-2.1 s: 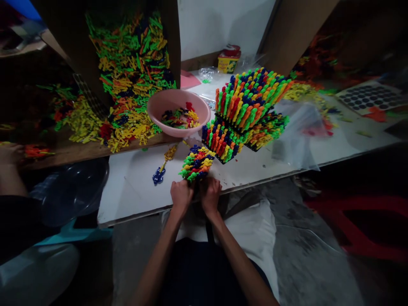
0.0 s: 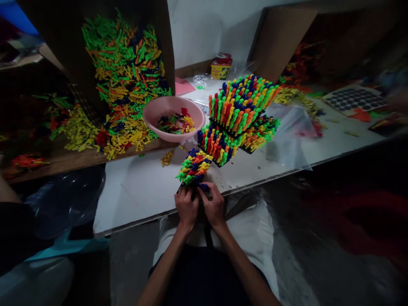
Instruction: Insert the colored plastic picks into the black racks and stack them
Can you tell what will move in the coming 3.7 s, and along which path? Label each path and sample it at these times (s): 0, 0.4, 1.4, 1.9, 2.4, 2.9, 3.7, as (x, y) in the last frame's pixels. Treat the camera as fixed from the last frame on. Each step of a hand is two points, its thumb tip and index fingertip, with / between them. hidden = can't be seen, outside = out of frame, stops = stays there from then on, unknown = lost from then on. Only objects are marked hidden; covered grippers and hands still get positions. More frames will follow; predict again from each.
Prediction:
bunch of yellow picks: (168, 157) (168, 157) (168, 157) (168, 157) (169, 150) (168, 189) (176, 184)
left hand: (195, 192)/(196, 189) (194, 190)/(195, 189) (172, 162)/(171, 163) (177, 179)/(180, 183) (165, 155)/(164, 155) (177, 197)/(174, 191) (181, 186)/(179, 184)
right hand: (201, 187)/(201, 184) (200, 188)/(201, 182) (196, 185)/(196, 183) (189, 187)/(204, 174) (192, 189)/(198, 178) stops

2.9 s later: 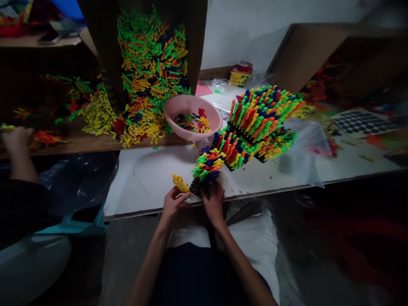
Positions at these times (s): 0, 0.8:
left hand: (191, 193)/(187, 186) (193, 183)/(191, 181)

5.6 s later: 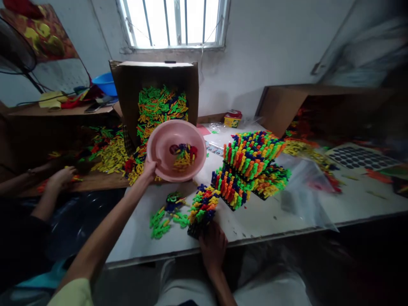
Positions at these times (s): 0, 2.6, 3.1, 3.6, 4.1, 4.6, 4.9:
bunch of yellow picks: hidden hidden hidden hidden (157, 195) (183, 244) (192, 232)
left hand: (156, 161)/(155, 159) (152, 211)/(153, 203) (150, 206)/(148, 209) unknown
right hand: (203, 231)/(210, 220) (205, 233)/(208, 222) (203, 233)/(208, 219) (205, 232)/(210, 217) (204, 232)/(208, 220) (197, 254)/(193, 240) (201, 248)/(197, 240)

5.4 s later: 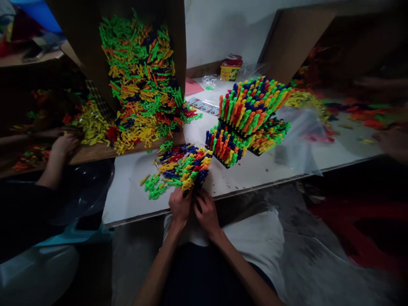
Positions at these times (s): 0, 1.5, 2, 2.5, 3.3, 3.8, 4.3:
bunch of green picks: (172, 180) (168, 182) (192, 188) (203, 189) (194, 185) (194, 182) (194, 180)
left hand: (190, 189)/(189, 191) (171, 182)/(170, 180) (182, 199)/(179, 197) (197, 195)/(199, 193) (197, 191)/(196, 190) (198, 188)/(197, 187) (199, 187)/(200, 186)
right hand: (197, 203)/(192, 193) (195, 177)/(194, 176) (203, 190)/(201, 182) (209, 190)/(208, 185) (201, 189)/(198, 185) (202, 183)/(201, 179) (204, 181)/(201, 178)

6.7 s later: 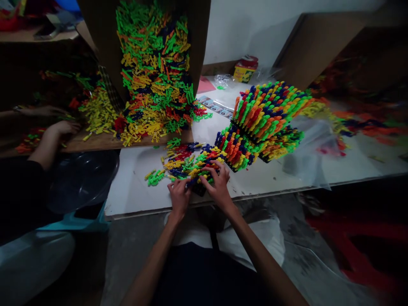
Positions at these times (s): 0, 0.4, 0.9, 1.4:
left hand: (190, 184)/(191, 181) (192, 184)/(191, 183) (178, 175)/(182, 172) (177, 166)/(179, 160)

